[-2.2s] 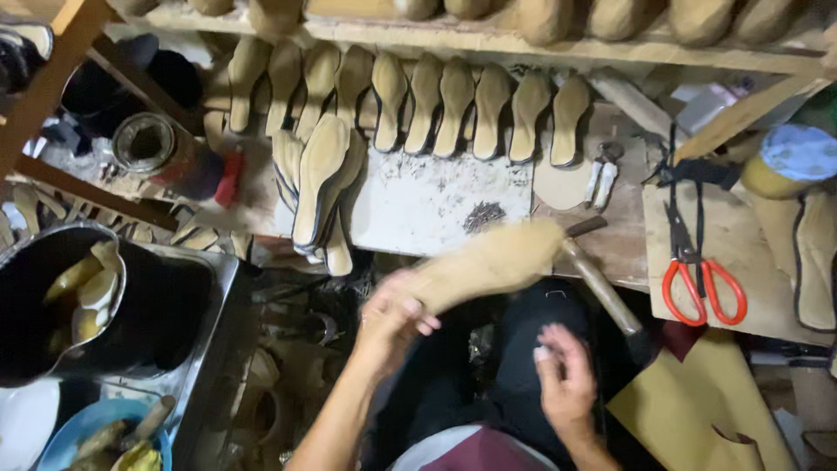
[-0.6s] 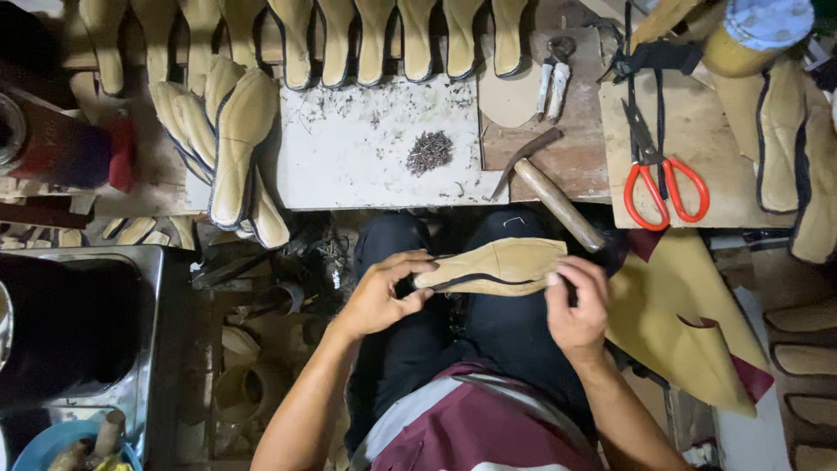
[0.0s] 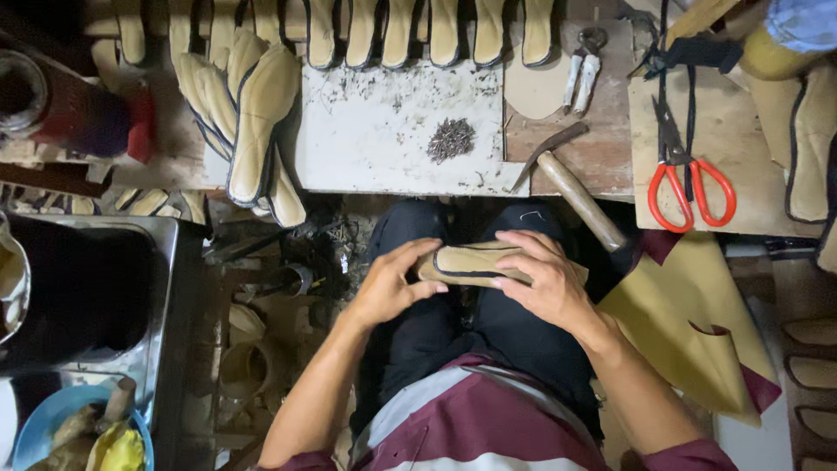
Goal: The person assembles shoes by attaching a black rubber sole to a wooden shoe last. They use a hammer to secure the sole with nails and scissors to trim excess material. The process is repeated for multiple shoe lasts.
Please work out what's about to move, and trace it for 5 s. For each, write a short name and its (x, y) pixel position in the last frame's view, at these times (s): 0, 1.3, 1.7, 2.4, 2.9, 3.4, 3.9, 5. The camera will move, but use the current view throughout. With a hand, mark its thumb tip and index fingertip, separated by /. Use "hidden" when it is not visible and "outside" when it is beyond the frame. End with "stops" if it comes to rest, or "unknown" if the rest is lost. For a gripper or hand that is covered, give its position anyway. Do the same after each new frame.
wooden shoe last: (481, 272) (487, 264) (481, 246) (473, 262) (487, 255) (471, 254) (466, 251) (469, 261)
tan sole with black edging: (489, 260) (481, 253) (477, 263) (482, 282) (490, 272) (471, 244) (465, 242) (475, 251)
left hand: (443, 290)/(436, 241) (439, 264)/(424, 237) (418, 277)/(411, 254) (409, 295)/(403, 266) (423, 276)/(417, 252) (433, 250)/(425, 233) (431, 244)/(423, 229) (426, 240)/(418, 227)
right hand: (498, 282)/(501, 265) (471, 270)/(465, 255) (535, 271)/(552, 234) (543, 288)/(553, 260) (550, 271)/(556, 256) (486, 269)/(491, 244) (481, 262)/(487, 238) (448, 123)/(454, 124)

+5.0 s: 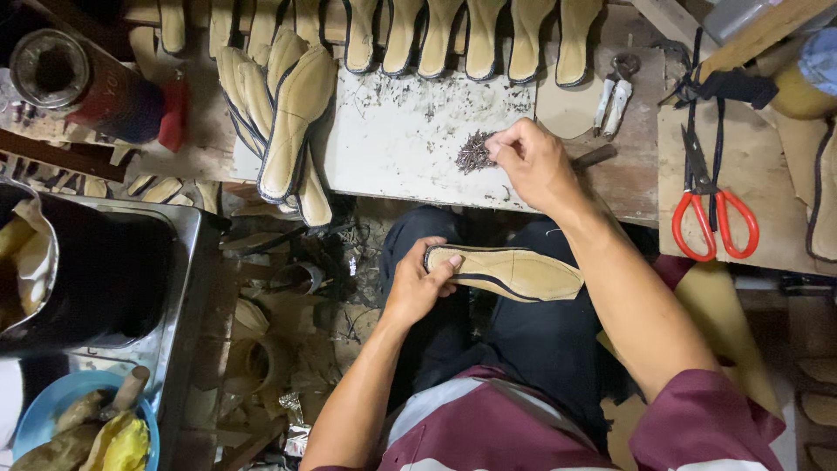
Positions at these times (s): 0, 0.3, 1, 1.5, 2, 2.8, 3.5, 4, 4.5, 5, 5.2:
wooden shoe last: (497, 281) (495, 282) (519, 275) (526, 274) (532, 278) (501, 285) (511, 276) (499, 274) stops
tan sole with black edging: (505, 272) (503, 270) (527, 268) (531, 267) (537, 273) (507, 274) (514, 268) (504, 263) (506, 266) (510, 267) (503, 266)
wooden-handled hammer: (595, 160) (595, 160) (595, 160) (595, 160) (595, 160) (590, 210) (482, 284) (502, 278) (541, 302) (497, 291) (501, 325)
left hand: (456, 258)/(446, 243) (458, 257)/(447, 242) (451, 257)/(444, 244) (447, 259)/(442, 247) (443, 269)/(443, 253) (458, 259)/(448, 240) (451, 261)/(452, 239) (456, 254)/(451, 236) stops
right hand: (491, 144)/(496, 145) (474, 192)/(472, 190) (437, 252)/(433, 239) (434, 253)/(433, 243) (427, 259)/(431, 254) (585, 232)/(601, 201) (490, 316)/(495, 277) (504, 316)/(511, 272) (515, 325)/(527, 291) (501, 327)/(505, 293) (493, 333)/(491, 311)

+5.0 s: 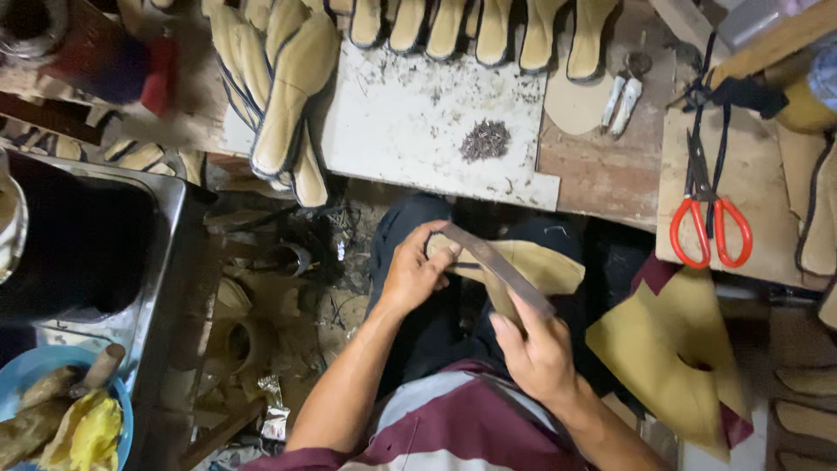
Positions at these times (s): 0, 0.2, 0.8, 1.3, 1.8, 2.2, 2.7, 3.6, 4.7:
wooden shoe last: (500, 272) (497, 276) (498, 279) (535, 288) (513, 326) (505, 323) (471, 322) (479, 314) (520, 317)
tan sole with black edging: (510, 263) (504, 261) (505, 271) (542, 307) (515, 330) (507, 326) (471, 314) (478, 306) (519, 312)
wooden-handled hammer: (501, 288) (503, 322) (548, 372) (569, 394) stops
left hand: (454, 251)/(450, 229) (457, 247)/(450, 226) (448, 263)/(443, 242) (478, 337)/(474, 298) (508, 343)/(510, 300) (499, 328)/(498, 298) (466, 289)/(469, 273) (483, 271)/(484, 259) (546, 280)/(536, 270)
right hand: (499, 323)/(507, 290) (490, 329)/(491, 308) (560, 405)/(565, 370) (556, 316)/(576, 283) (510, 353)/(530, 302) (500, 344)/(517, 298) (523, 227)/(524, 211) (481, 141)/(488, 140) (505, 123)/(506, 128)

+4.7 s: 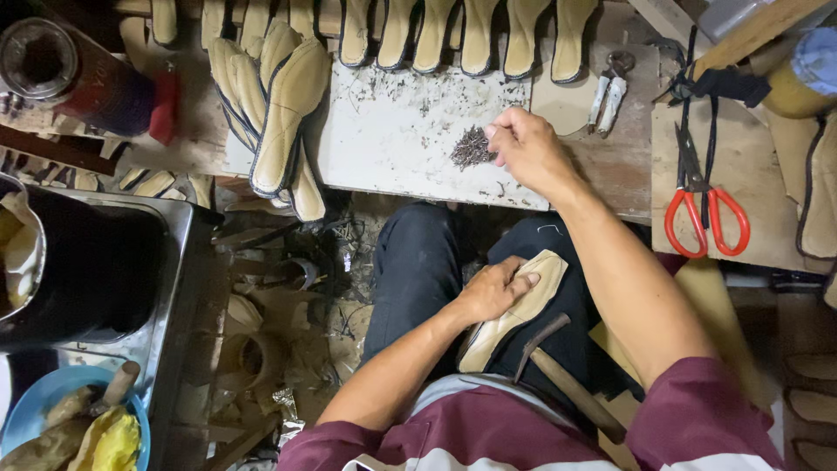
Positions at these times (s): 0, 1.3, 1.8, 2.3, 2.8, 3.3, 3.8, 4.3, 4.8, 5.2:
wooden-handled hammer: (565, 383) (565, 383) (565, 383) (565, 383) (562, 377) (580, 331) (609, 329) (603, 341) (621, 360) (597, 351)
left hand: (537, 276)/(529, 266) (534, 292)/(538, 276) (534, 296)/(540, 283) (527, 295)/(538, 286) (522, 287)/(531, 282) (524, 289)/(533, 284) (529, 303)/(531, 281) (532, 305)/(533, 274) stops
right hand: (485, 126)/(487, 131) (552, 288)/(555, 272) (541, 291)/(548, 278) (533, 288)/(543, 278) (559, 400)/(569, 357) (572, 360)/(586, 329) (591, 358)/(613, 320) (588, 368)/(608, 332) (591, 367)/(601, 337) (573, 362)/(587, 336)

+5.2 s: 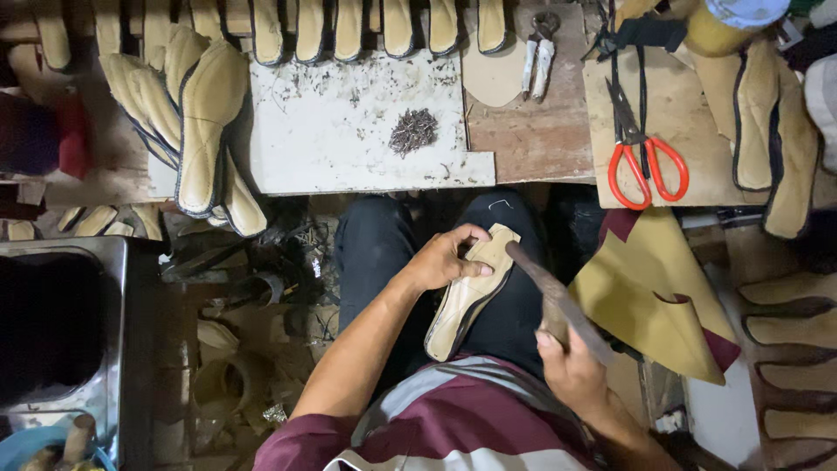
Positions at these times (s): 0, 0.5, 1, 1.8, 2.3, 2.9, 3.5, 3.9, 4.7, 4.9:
wooden shoe last: (472, 296) (491, 262) (485, 301) (472, 309) (440, 293) (442, 315) (441, 323) (451, 327) (465, 321) (474, 320)
tan sole with black edging: (469, 292) (496, 252) (503, 295) (506, 240) (429, 221) (428, 233) (426, 245) (441, 249) (461, 245) (479, 244)
wooden-handled hammer: (556, 311) (529, 346) (544, 355) stops
red-handled scissors: (637, 145) (637, 145) (637, 145) (635, 149) (602, 212) (494, 313) (500, 320) (505, 314) (519, 297) (541, 264)
black trim strip: (615, 89) (615, 89) (615, 89) (615, 89) (579, 144) stops
left hand: (491, 273)/(489, 240) (501, 299)/(486, 238) (487, 325)/(507, 270) (503, 264)/(509, 236) (427, 236)/(434, 234) (414, 246)/(427, 239) (412, 260)/(424, 247) (433, 267)/(442, 251) (460, 263)/(469, 242) (474, 261)/(485, 235)
right hand: (536, 326)/(545, 298) (556, 360)/(555, 324) (673, 257)/(604, 209) (627, 181)/(655, 138) (574, 250)/(579, 227) (490, 331)/(502, 306) (501, 327)/(513, 318) (501, 323)/(523, 317) (517, 301)/(538, 298) (517, 286)/(535, 275)

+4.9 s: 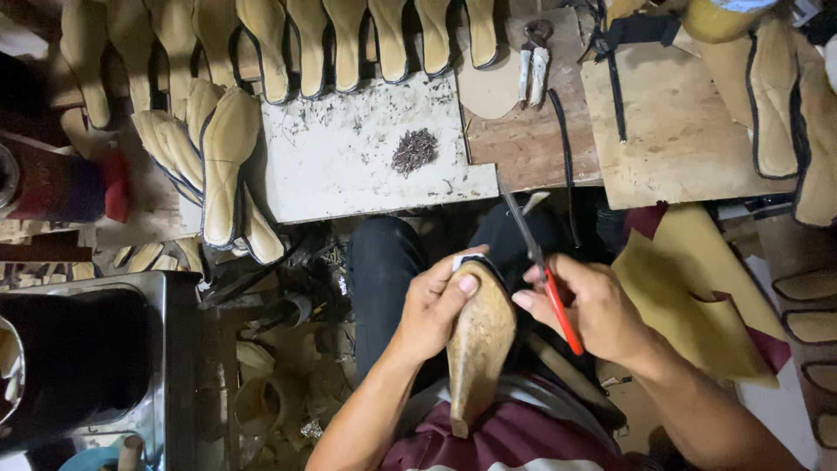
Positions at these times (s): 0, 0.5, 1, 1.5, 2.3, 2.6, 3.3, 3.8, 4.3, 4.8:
wooden shoe last: (479, 340) (446, 303) (337, 259) (335, 276) (324, 297) (328, 298) (320, 273) (329, 280) (501, 313) (448, 311)
tan sole with black edging: (479, 263) (507, 228) (378, 231) (345, 245) (340, 261) (341, 263) (369, 241) (344, 250) (460, 301) (412, 251)
red-handled scissors: (547, 277) (587, 223) (503, 307) (488, 314) (504, 329) (502, 329) (491, 315) (489, 321) (600, 240) (547, 299)
left hand: (474, 280)/(486, 253) (457, 277)/(477, 239) (417, 278)/(409, 250) (422, 300)/(419, 269) (425, 324)/(420, 293) (428, 327)/(425, 294) (400, 292)/(393, 263) (415, 306)/(411, 274) (458, 365)/(460, 333) (372, 270)/(374, 247)
right hand: (519, 303)/(538, 291) (536, 243)/(525, 247) (490, 324)/(509, 307) (480, 331)/(496, 308) (502, 344)/(522, 336) (497, 346)/(516, 331) (483, 333)/(504, 323) (483, 332)/(507, 331) (577, 260)/(540, 250) (530, 307)/(525, 298)

